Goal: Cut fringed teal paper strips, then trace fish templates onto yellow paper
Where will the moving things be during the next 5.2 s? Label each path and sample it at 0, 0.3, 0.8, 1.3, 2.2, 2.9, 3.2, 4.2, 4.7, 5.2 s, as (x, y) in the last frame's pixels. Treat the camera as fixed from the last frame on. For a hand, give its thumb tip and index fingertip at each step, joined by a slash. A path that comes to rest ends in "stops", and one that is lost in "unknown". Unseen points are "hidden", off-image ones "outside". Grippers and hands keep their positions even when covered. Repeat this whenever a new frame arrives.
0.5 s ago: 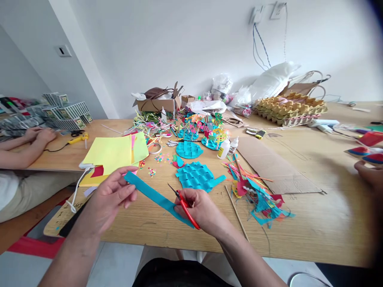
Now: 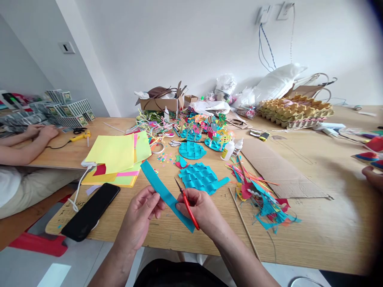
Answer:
teal paper strips: (166, 196) (164, 197) (163, 198) (160, 196) (156, 194) (158, 198) (162, 199) (174, 210) (178, 213) (180, 218)
left hand: (161, 193)/(163, 196) (166, 196)/(163, 203) (166, 196)/(163, 201) (168, 199)/(165, 200) (164, 196)/(162, 199) (153, 190)/(151, 193) (159, 192)/(158, 197) (164, 193)/(163, 201) (164, 192)/(165, 198) (164, 197)/(167, 189)

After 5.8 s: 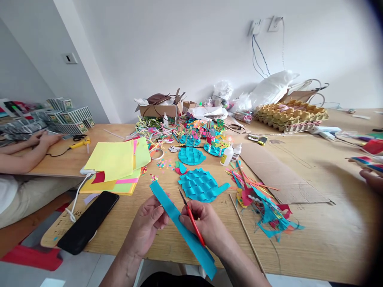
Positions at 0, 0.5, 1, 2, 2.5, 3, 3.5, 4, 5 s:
teal paper strips: (181, 226) (177, 222) (178, 222) (177, 222) (176, 222) (176, 217) (173, 218) (175, 221) (172, 221)
red-handled scissors: (191, 216) (187, 216) (187, 216) (187, 214) (187, 213) (190, 212) (186, 214) (188, 213) (184, 215)
left hand: (165, 205)/(169, 200) (169, 205)/(165, 215) (167, 204)/(163, 216) (167, 206)/(164, 215) (172, 210)/(168, 221) (168, 206)/(163, 217) (165, 206)/(160, 215) (171, 217)/(168, 221) (168, 215)/(169, 219)
right hand: (181, 219)/(187, 223) (181, 215)/(185, 222) (179, 214)/(186, 220) (177, 217)/(182, 219) (177, 216)/(182, 218) (176, 215)/(183, 218) (174, 218)/(182, 220) (172, 221)/(182, 222) (176, 219)/(181, 222)

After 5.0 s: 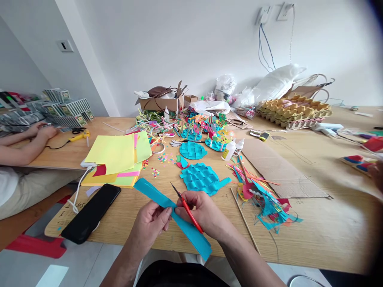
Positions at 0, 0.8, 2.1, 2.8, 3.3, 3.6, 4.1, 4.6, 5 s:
teal paper strips: (175, 213) (160, 202) (176, 211) (177, 212) stops
red-handled scissors: (187, 208) (189, 211) (194, 227) stops
left hand: (172, 208)/(172, 212) (168, 203)/(166, 204) (174, 203)/(171, 207) (175, 207)/(173, 211) (175, 208)/(172, 212) (177, 211)/(175, 214) (177, 211)/(175, 214) (179, 213)/(177, 216) (180, 213)/(179, 218)
right hand: (179, 212)/(185, 214) (188, 212)/(194, 218) (189, 221)/(198, 234) (189, 223)/(198, 235) (190, 225)/(198, 236) (188, 226)/(195, 235) (188, 227)/(195, 236) (187, 226)/(194, 232) (187, 227)/(195, 233)

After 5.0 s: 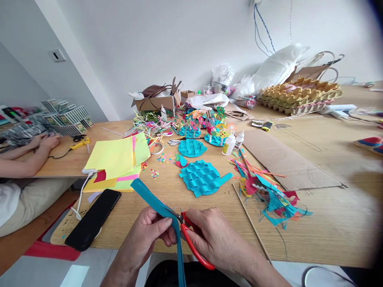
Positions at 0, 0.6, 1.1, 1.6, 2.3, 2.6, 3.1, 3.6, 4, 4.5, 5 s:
teal paper strips: (173, 218) (176, 224) (180, 221) (178, 223) (177, 229) (178, 229) (177, 227) (179, 230) stops
red-handled scissors: (189, 230) (192, 227) (195, 221) (193, 223) (194, 239) (195, 239) (195, 238) (192, 234) (191, 234) (190, 232) (188, 232)
left hand: (175, 217)/(175, 221) (174, 217)/(172, 221) (180, 218)/(178, 223) (168, 208)/(166, 211) (166, 210)/(164, 214) (164, 207)/(162, 210) (161, 204)/(159, 206) (171, 211)/(170, 214) (171, 212)/(171, 214) (171, 212)/(170, 214) (172, 216)/(172, 218)
right hand: (184, 230)/(193, 235) (188, 225)/(196, 232) (186, 227)/(194, 227) (188, 223)/(197, 228) (184, 233)/(198, 248) (184, 233)/(199, 248) (183, 234)/(198, 246) (182, 228)/(192, 242) (182, 226)/(193, 242) (182, 227)/(194, 242) (180, 228)/(188, 238)

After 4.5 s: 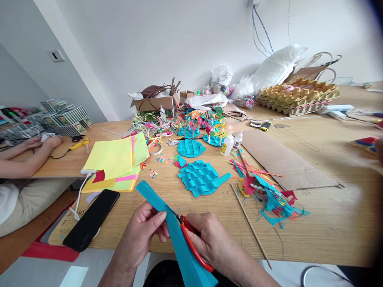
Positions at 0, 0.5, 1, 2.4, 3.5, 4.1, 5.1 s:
teal paper strips: (176, 230) (175, 232) (174, 231) (175, 234) (182, 234) (169, 240) (179, 236)
red-handled scissors: (187, 232) (186, 232) (185, 231) (184, 231) (189, 224) (199, 213) (190, 231)
left hand: (169, 212)/(168, 214) (170, 215)/(170, 218) (169, 216)/(169, 218) (170, 219)/(172, 222) (171, 213)/(170, 215) (155, 209)/(157, 211) (169, 209)/(168, 213)
right hand: (180, 227)/(191, 242) (178, 228)/(185, 238) (177, 227)/(187, 239) (177, 227)/(188, 235) (185, 228)/(193, 233) (195, 209)/(203, 218) (178, 225)/(183, 240)

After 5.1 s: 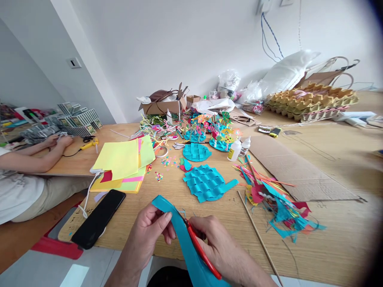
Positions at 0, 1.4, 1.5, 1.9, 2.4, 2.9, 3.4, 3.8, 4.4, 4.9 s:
teal paper strips: (185, 241) (182, 243) (183, 243) (182, 243) (180, 245) (181, 246) (178, 244) (187, 246) (188, 244) (182, 246)
red-handled scissors: (195, 237) (191, 237) (190, 237) (191, 236) (189, 236) (189, 236) (207, 235) (196, 229) (191, 229) (198, 240)
left hand: (175, 212)/(173, 217) (176, 220)/(176, 222) (175, 219)/(175, 223) (176, 219)/(175, 223) (177, 223)/(178, 227) (178, 223)/(177, 232) (169, 217)/(167, 221) (178, 220)/(177, 225) (171, 211)/(168, 217) (166, 209)/(163, 212)
right hand: (184, 230)/(188, 246) (181, 231)/(188, 241) (182, 231)/(188, 242) (183, 232)/(193, 244) (181, 232)/(190, 241) (182, 233)/(195, 242) (193, 237)/(205, 243) (183, 232)/(192, 234) (185, 229)/(196, 236) (186, 234)/(200, 247)

